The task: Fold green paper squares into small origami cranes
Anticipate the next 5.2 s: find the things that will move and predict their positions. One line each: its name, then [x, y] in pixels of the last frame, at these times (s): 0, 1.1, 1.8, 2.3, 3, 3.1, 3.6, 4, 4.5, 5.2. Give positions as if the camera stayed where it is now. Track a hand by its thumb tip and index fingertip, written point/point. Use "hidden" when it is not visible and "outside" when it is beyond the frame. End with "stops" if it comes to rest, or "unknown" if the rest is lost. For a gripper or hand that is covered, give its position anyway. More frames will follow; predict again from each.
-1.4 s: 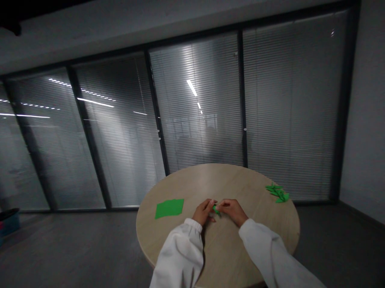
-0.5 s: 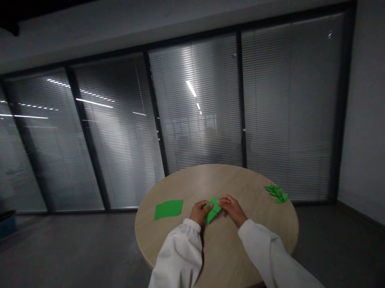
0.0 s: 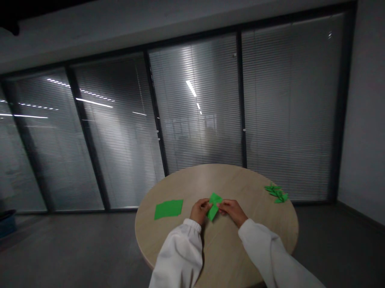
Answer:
green origami paper square: [214, 206] [214, 203] [215, 205] [215, 209] [213, 207] [213, 207] [215, 209] [216, 211] stops
left hand: [213, 205]/[212, 202] [205, 197]/[208, 200] [207, 200]/[207, 203] [205, 195]/[210, 198] [213, 205]/[212, 201] [212, 205]/[211, 201] [213, 204]/[211, 200] [214, 205]/[212, 201] [210, 200]/[206, 198] [216, 207]/[213, 212]
right hand: [217, 204]/[219, 210] [221, 201]/[222, 204] [219, 204]/[217, 201] [224, 205]/[215, 203] [218, 203]/[215, 202] [218, 203]/[216, 202] [218, 203]/[216, 204] [217, 204]/[216, 206] [217, 204]/[217, 208] [217, 206]/[217, 209]

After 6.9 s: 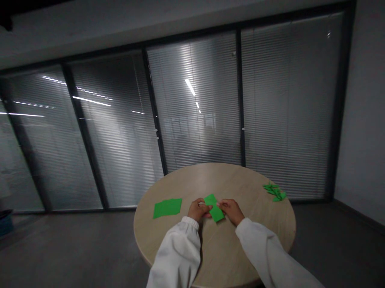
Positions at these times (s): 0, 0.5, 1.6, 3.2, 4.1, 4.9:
left hand: [214, 206]/[208, 204] [213, 204]/[206, 206] [215, 210]/[212, 214] [210, 204]/[208, 203] [210, 201]/[210, 204] [203, 193]/[205, 201]
right hand: [217, 204]/[218, 210] [215, 205]/[216, 211] [220, 201]/[219, 203] [220, 199]/[219, 202] [218, 204]/[218, 197] [218, 207]/[210, 203]

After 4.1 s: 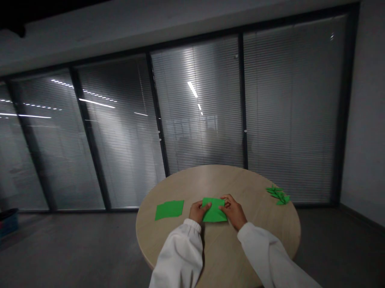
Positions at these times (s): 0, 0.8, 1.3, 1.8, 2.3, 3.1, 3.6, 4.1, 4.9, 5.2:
green origami paper square: [215, 210] [212, 210] [212, 212] [213, 215] [213, 215] [212, 217] [214, 218] [214, 219] [219, 219] [219, 219]
left hand: [213, 203]/[212, 206] [205, 195]/[207, 203] [211, 202]/[210, 206] [213, 202]/[211, 207] [212, 201]/[211, 207] [203, 198]/[208, 205] [214, 204]/[211, 208] [216, 207]/[213, 208] [217, 212]/[215, 213] [217, 211]/[214, 215]
right hand: [221, 207]/[221, 200] [220, 209]/[212, 205] [219, 205]/[216, 201] [215, 210]/[217, 212] [215, 210]/[216, 212] [214, 213]/[216, 215] [215, 213]/[217, 215] [216, 211]/[219, 215] [220, 204]/[220, 207] [220, 204]/[220, 207]

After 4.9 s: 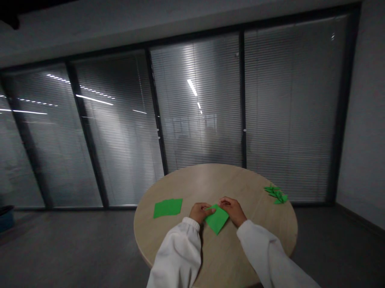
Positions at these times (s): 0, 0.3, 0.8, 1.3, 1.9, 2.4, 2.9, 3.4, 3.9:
green origami paper square: [217, 218] [217, 218] [212, 210] [210, 204] [213, 199] [216, 200] stops
left hand: [216, 210]/[214, 211] [216, 210]/[213, 214] [212, 204]/[211, 209] [210, 203]/[209, 208] [212, 207]/[212, 205] [213, 208]/[215, 209] [214, 207]/[215, 211] [218, 214]/[217, 215] [218, 213]/[218, 216]
right hand: [219, 203]/[219, 206] [219, 203]/[218, 206] [219, 206]/[212, 199] [214, 209]/[213, 209] [217, 203]/[219, 203] [219, 201]/[221, 204] [220, 201]/[222, 203] [220, 201]/[221, 203] [220, 201]/[223, 196]

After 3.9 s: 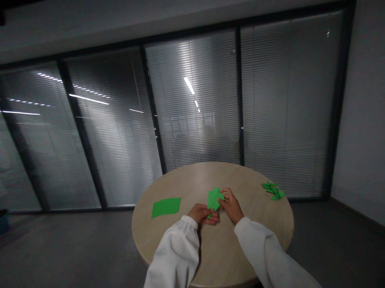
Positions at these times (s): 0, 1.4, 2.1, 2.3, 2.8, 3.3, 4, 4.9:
right hand: [217, 199]/[220, 194] [221, 197]/[225, 189] [216, 199]/[220, 190] [214, 203]/[217, 192] [217, 199]/[221, 192] [215, 202]/[215, 198] [218, 198]/[218, 199] [218, 197]/[218, 203]

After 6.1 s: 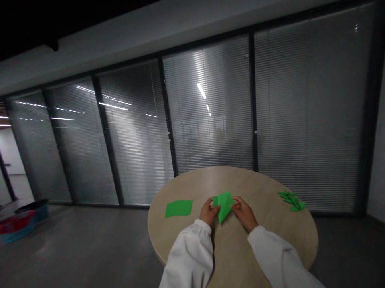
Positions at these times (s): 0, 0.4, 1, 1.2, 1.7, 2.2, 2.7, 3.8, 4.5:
green origami paper square: [223, 206] [224, 209] [220, 206] [224, 213] [223, 212] [217, 210] [216, 212] [220, 216] [220, 217]
left hand: [222, 206]/[218, 200] [228, 215]/[225, 208] [217, 201]/[217, 205] [222, 207]/[222, 211] [218, 202]/[220, 206] [212, 197]/[217, 201] [217, 201]/[217, 204] [220, 203]/[219, 209] [220, 203]/[220, 207]
right hand: [231, 206]/[230, 201] [225, 210]/[228, 197] [228, 208]/[228, 199] [227, 206]/[228, 200] [229, 206]/[226, 203] [228, 212]/[219, 209] [225, 215]/[218, 207] [223, 214]/[226, 220] [223, 215]/[227, 221]

